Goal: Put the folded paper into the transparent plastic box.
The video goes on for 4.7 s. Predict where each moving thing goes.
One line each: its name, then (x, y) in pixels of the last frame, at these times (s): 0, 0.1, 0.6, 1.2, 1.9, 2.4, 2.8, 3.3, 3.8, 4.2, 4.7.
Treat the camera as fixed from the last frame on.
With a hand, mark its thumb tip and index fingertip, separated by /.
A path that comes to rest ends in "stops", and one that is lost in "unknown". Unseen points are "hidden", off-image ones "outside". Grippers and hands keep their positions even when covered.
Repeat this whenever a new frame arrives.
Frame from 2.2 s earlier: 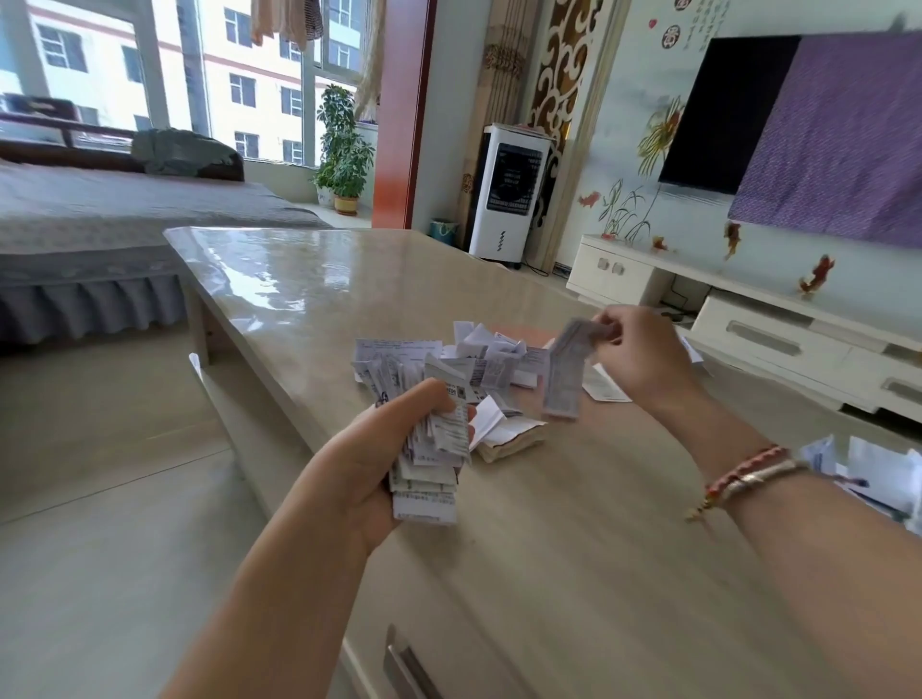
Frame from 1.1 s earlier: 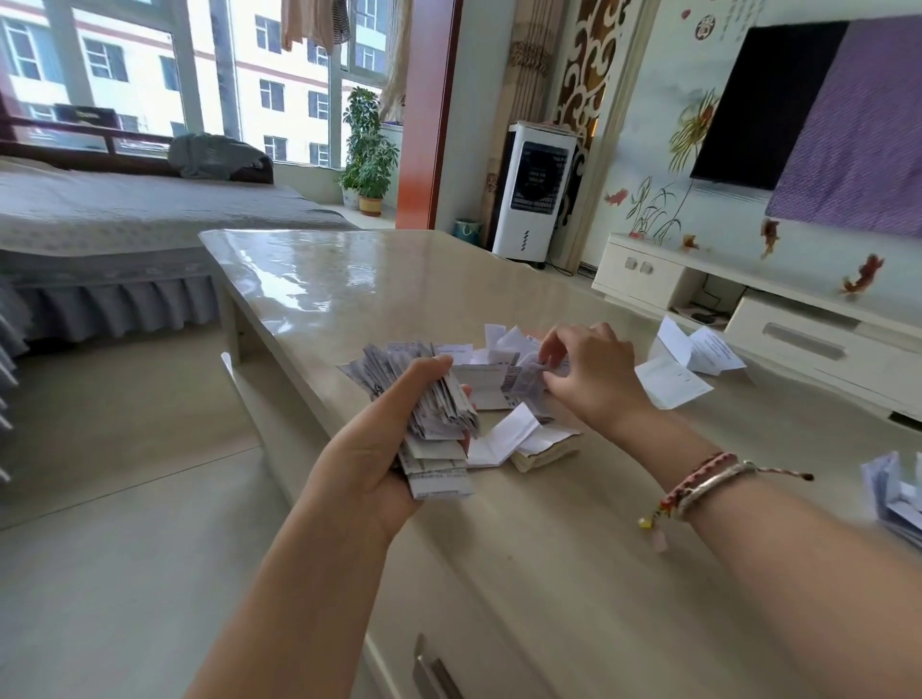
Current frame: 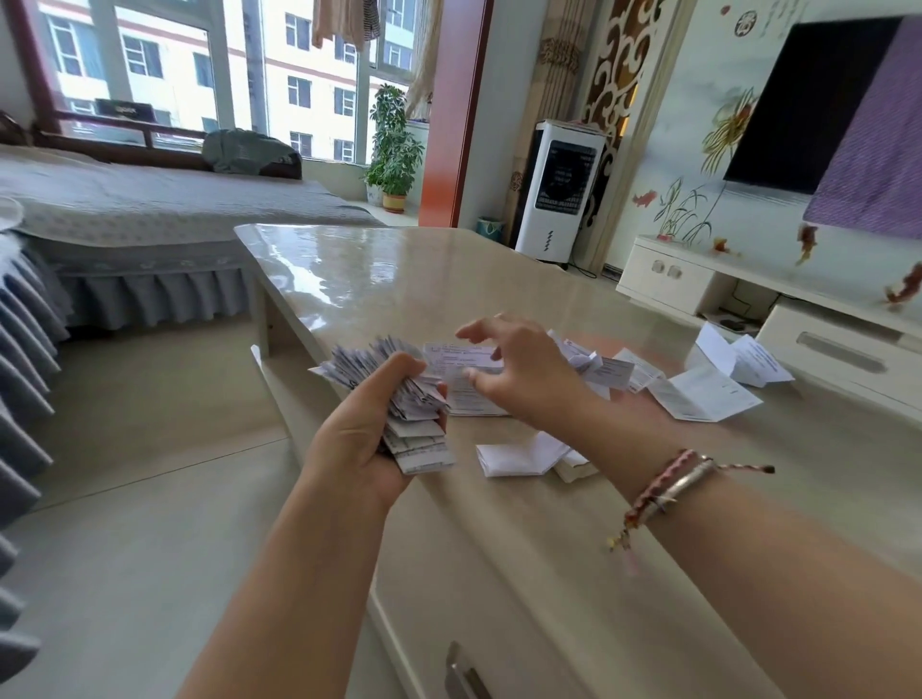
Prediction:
thick stack of folded papers: (401, 406) (395, 406) (448, 397) (497, 408) (482, 428) (415, 417) (414, 418) (434, 417) (451, 422) (451, 421) (469, 448)
folded printed paper slip: (473, 395) (463, 392) (551, 341) (580, 356) (534, 410) hidden hidden hidden hidden hidden hidden
long folded printed paper: hidden hidden (571, 404) (571, 404) (571, 404) (571, 404) (499, 401) (565, 341) (606, 341) (568, 412) (590, 440)
left hand: (441, 364)/(440, 367) (432, 371)/(429, 373) (494, 362)/(492, 361) (544, 361)/(556, 370) (534, 385)/(545, 390) (454, 370)/(460, 378) (449, 370)/(461, 379) (481, 369)/(485, 377) (491, 375)/(491, 379) (489, 355)/(494, 376) (530, 430)/(540, 420)
right hand: (467, 363)/(455, 335) (469, 375)/(456, 362) (555, 297)/(566, 302) (564, 339)/(560, 342) (526, 353)/(526, 308) (495, 387)/(500, 377) (491, 388)/(488, 383) (582, 298)/(582, 298) (594, 329)/(608, 320) (534, 380)/(533, 387) (530, 397)/(538, 377)

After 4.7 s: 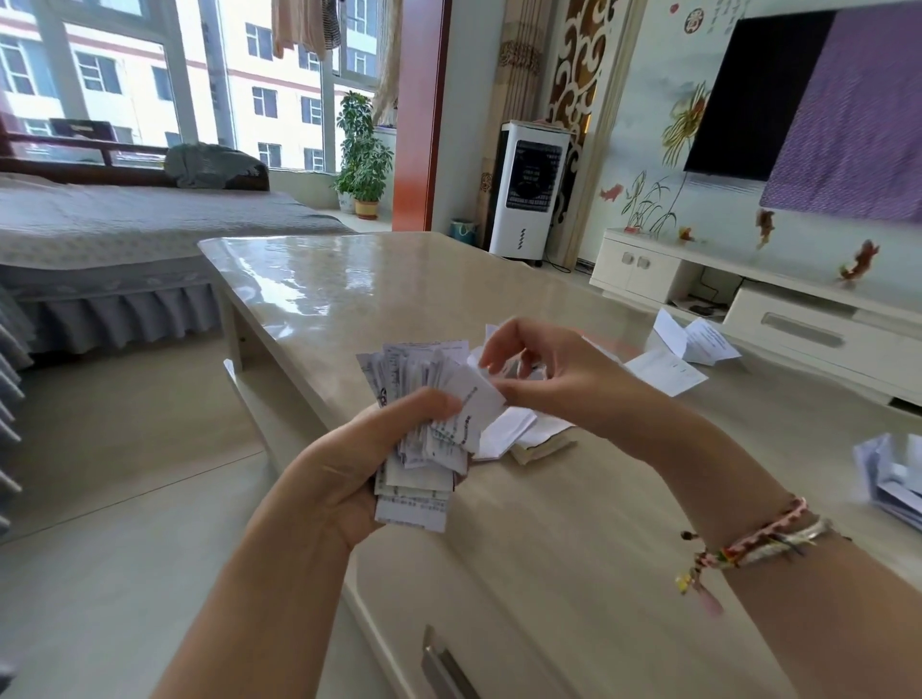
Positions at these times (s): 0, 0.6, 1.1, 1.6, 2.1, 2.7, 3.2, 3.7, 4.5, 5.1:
thick stack of folded papers: (418, 435) (367, 424) (378, 419) (335, 410) (316, 413) (480, 432) (520, 451) (471, 444) (525, 457) (705, 502)
V-shaped folded white paper: (504, 432) (494, 394) (423, 381) (364, 380) hidden hidden hidden hidden hidden hidden
folded paper with hexagon logo: (415, 355) (415, 355) (415, 355) (415, 355) (374, 337) (573, 371) (633, 436) (544, 412) hidden hidden
folded beige and white paper: (543, 441) (543, 441) (543, 441) (543, 441) (543, 441) (543, 441) (543, 441) (543, 441) (580, 379) (738, 497)
left hand: (472, 414)/(485, 406) (402, 392)/(407, 389) (404, 362)/(436, 377) (372, 377)/(372, 384) (348, 378)/(344, 379) (517, 390)/(527, 386) (582, 411)/(580, 401) (510, 411)/(514, 412) (557, 407)/(555, 408) (790, 521)/(785, 482)
right hand: (474, 385)/(482, 366) (475, 394)/(484, 405) (440, 393)/(433, 406) (377, 369)/(384, 343) (415, 311)/(416, 318) (550, 368)/(563, 377) (564, 429)/(552, 415) (548, 439)/(550, 397) (613, 392)/(591, 380) (869, 500)/(779, 501)

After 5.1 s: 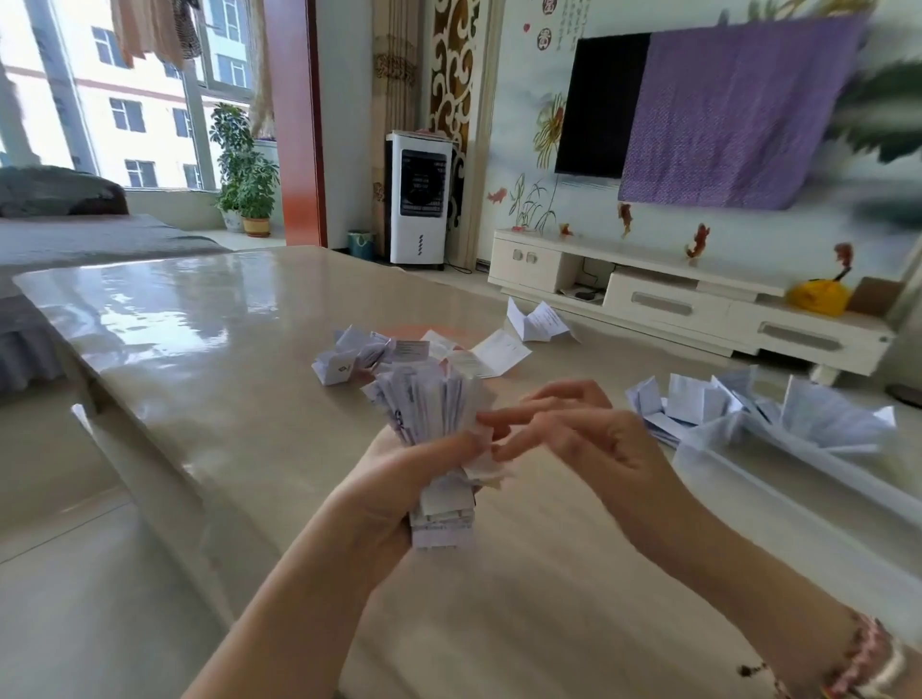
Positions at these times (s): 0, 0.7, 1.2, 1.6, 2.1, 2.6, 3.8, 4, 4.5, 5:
thick stack of folded papers: (439, 447) (514, 452) (503, 486) (526, 482) (628, 542) (704, 551) (761, 438) (765, 452) (743, 487) (734, 476)
left hand: (493, 449)/(502, 421) (560, 496)/(524, 411) (553, 536)/(523, 437) (553, 539)/(535, 460) (637, 612)/(633, 557) (732, 595)/(702, 453) (798, 452)/(749, 410) (806, 453)/(753, 431) (706, 427)/(710, 432) (707, 405)/(707, 423)
right hand: (533, 420)/(491, 435) (487, 426)/(472, 406) (500, 447)/(453, 426) (611, 518)/(555, 415) (642, 581)/(649, 476) (705, 595)/(708, 503) (765, 456)/(737, 429) (779, 473)/(750, 451) (784, 511)/(706, 431) (758, 503)/(699, 431)

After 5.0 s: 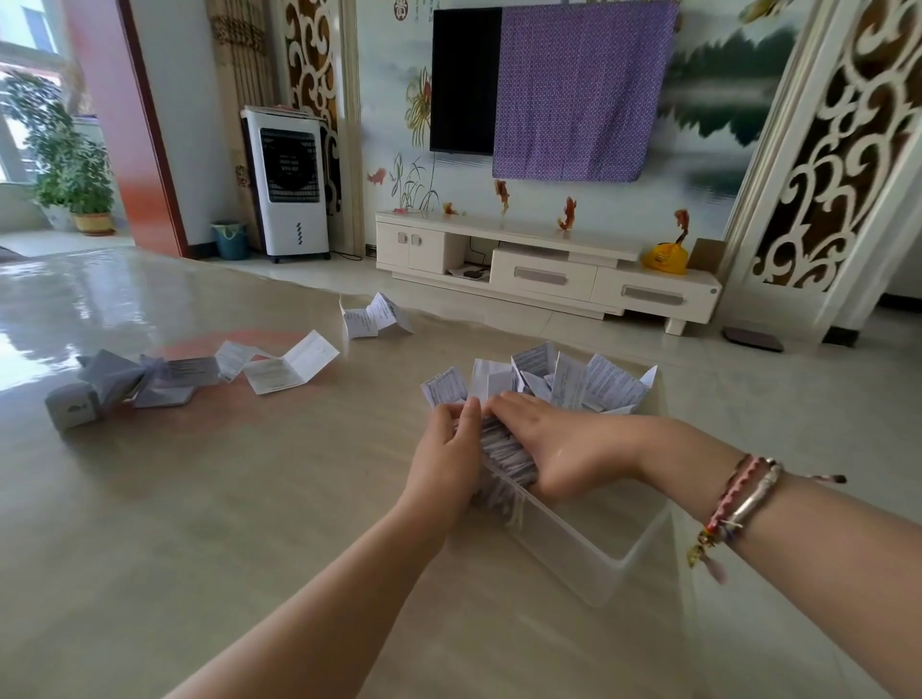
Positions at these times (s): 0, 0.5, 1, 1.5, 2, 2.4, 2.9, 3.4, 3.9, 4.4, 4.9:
thick stack of folded papers: (504, 458) (519, 460) (536, 469) (548, 479) stops
small stack of folded papers: hidden hidden hidden hidden hidden (570, 386) (492, 339) (473, 352) (504, 343) (487, 342) (437, 338)
folded white paper slip: hidden hidden hidden hidden hidden hidden (592, 386) (581, 381) (515, 337) hidden hidden
folded square printed paper: (612, 385) (612, 385) (612, 385) (612, 385) (612, 385) (612, 385) (612, 385) (612, 385) (612, 385) (583, 296) (440, 337)
left hand: (472, 394)/(480, 409) (476, 391)/(469, 375) (494, 399)/(483, 359) (489, 406)/(483, 369) (473, 401)/(478, 364) (485, 365)/(494, 355) (511, 347)/(509, 338) (486, 345)/(490, 336) (519, 358)/(532, 319) (487, 329)/(507, 309) (439, 339)/(434, 295)
right hand: (516, 483)/(471, 419) (523, 503)/(465, 390) (543, 527)/(492, 382) (588, 543)/(520, 386) (595, 416)/(577, 352) (563, 376)/(561, 360) (547, 314)/(537, 289) (607, 382)/(586, 385) (597, 338)/(599, 317) (576, 314)/(585, 290) (524, 338)/(534, 304)

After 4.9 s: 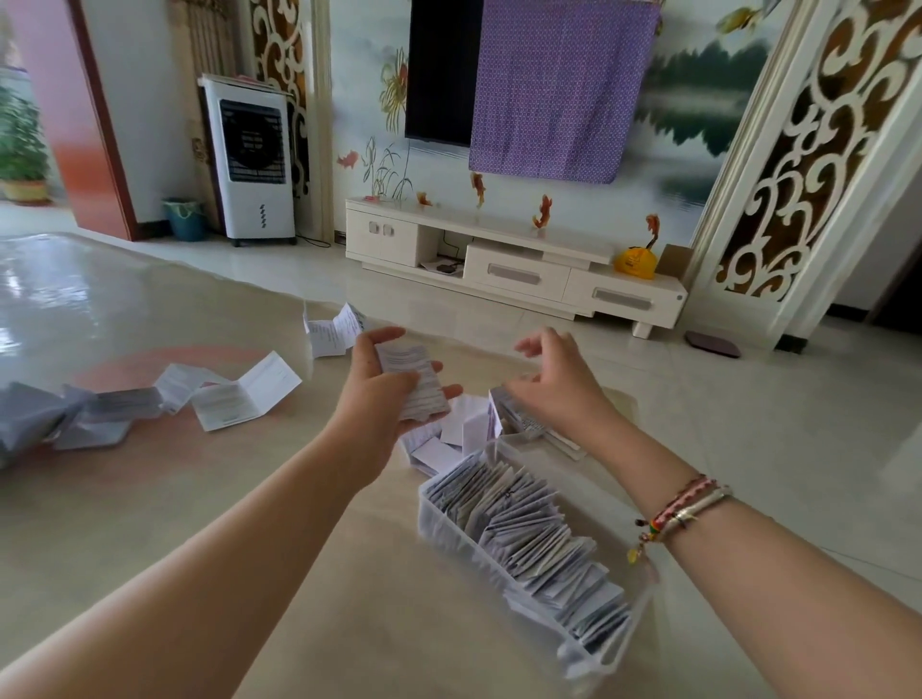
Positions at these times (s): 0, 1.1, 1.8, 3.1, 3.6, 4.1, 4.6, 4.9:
small stack of folded papers: (412, 382) (379, 394) (393, 380) (313, 401) (322, 413) (310, 423) (307, 423) (268, 428)
folded white paper slip: (513, 414) (506, 393) (400, 386) hidden hidden hidden hidden hidden
folded white paper slip: (467, 422) (467, 422) (467, 422) (364, 398) (326, 414) hidden hidden hidden
folded white paper slip: hidden hidden hidden (462, 438) (462, 438) (443, 419) (308, 437) hidden
folded printed paper slip: hidden (420, 442) (420, 442) (420, 442) (420, 442) (420, 442) (420, 442) (373, 421)
left hand: (414, 384)/(409, 333) (394, 375)/(399, 359) (421, 353)/(408, 338) (350, 373)/(349, 356) (352, 401)/(358, 380) (335, 382)/(331, 392) (330, 417)/(340, 389) (290, 394)/(284, 388)
right hand: (505, 379)/(515, 341) (495, 399)/(501, 379) (415, 361)/(423, 356) (383, 375)/(389, 374) (363, 370)/(368, 366) (452, 386)/(440, 385) (366, 384)/(353, 361) (398, 383)/(392, 380)

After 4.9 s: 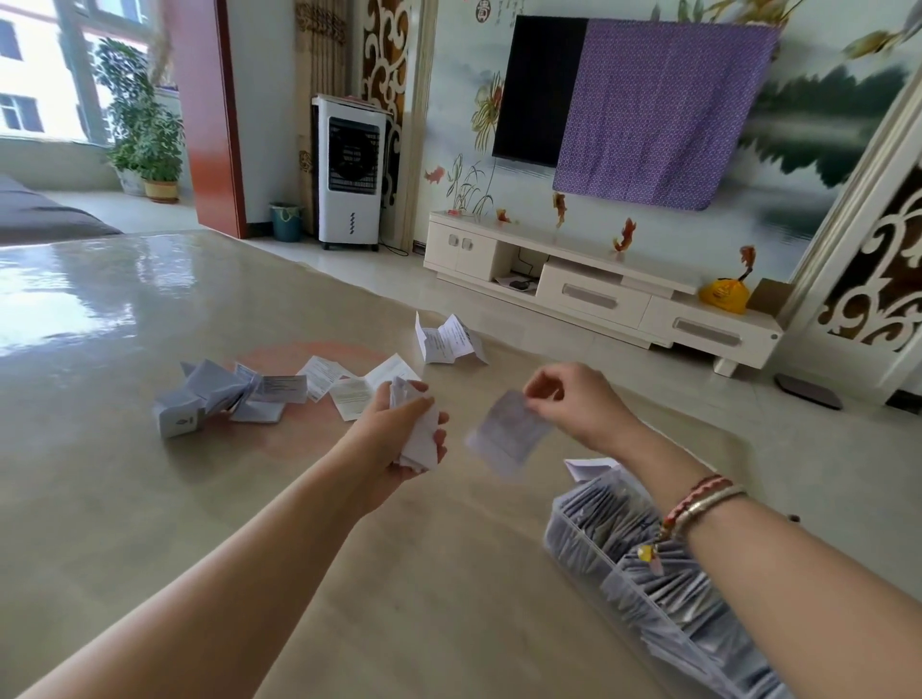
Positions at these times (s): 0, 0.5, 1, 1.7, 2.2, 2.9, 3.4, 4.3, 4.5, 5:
folded gray printed paper: (279, 389) (279, 389) (279, 389) (279, 389) (279, 389) (245, 365) (157, 408) hidden hidden hidden
small stack of folded papers: (415, 427) (456, 413) (426, 429) (322, 497) (216, 466) (153, 456) (49, 445) (84, 469) (100, 470) (81, 464)
folded printed paper slip: (507, 432) (464, 415) hidden hidden hidden hidden hidden hidden hidden hidden
folded white paper slip: (591, 468) (591, 468) (506, 471) (343, 476) hidden hidden hidden hidden hidden hidden
folded white paper with small logo: (177, 419) (177, 419) (177, 419) (177, 419) (177, 419) hidden hidden (134, 428) (135, 442) hidden
left hand: (436, 398)/(431, 392) (483, 389)/(470, 380) (454, 393)/(444, 393) (361, 423)/(386, 428) (237, 452)/(242, 409) (169, 400)/(167, 399) (98, 379)/(70, 383) (84, 386)/(158, 417) (124, 434)/(133, 419) (108, 412)/(106, 405)
right hand: (525, 399)/(521, 395) (532, 402)/(525, 391) (577, 470)/(590, 457) (347, 460)/(335, 418) (402, 401)/(442, 377) (266, 367)/(267, 366) (178, 404)/(187, 408) (127, 413)/(117, 426) (154, 410)/(129, 385) (186, 398)/(170, 400)

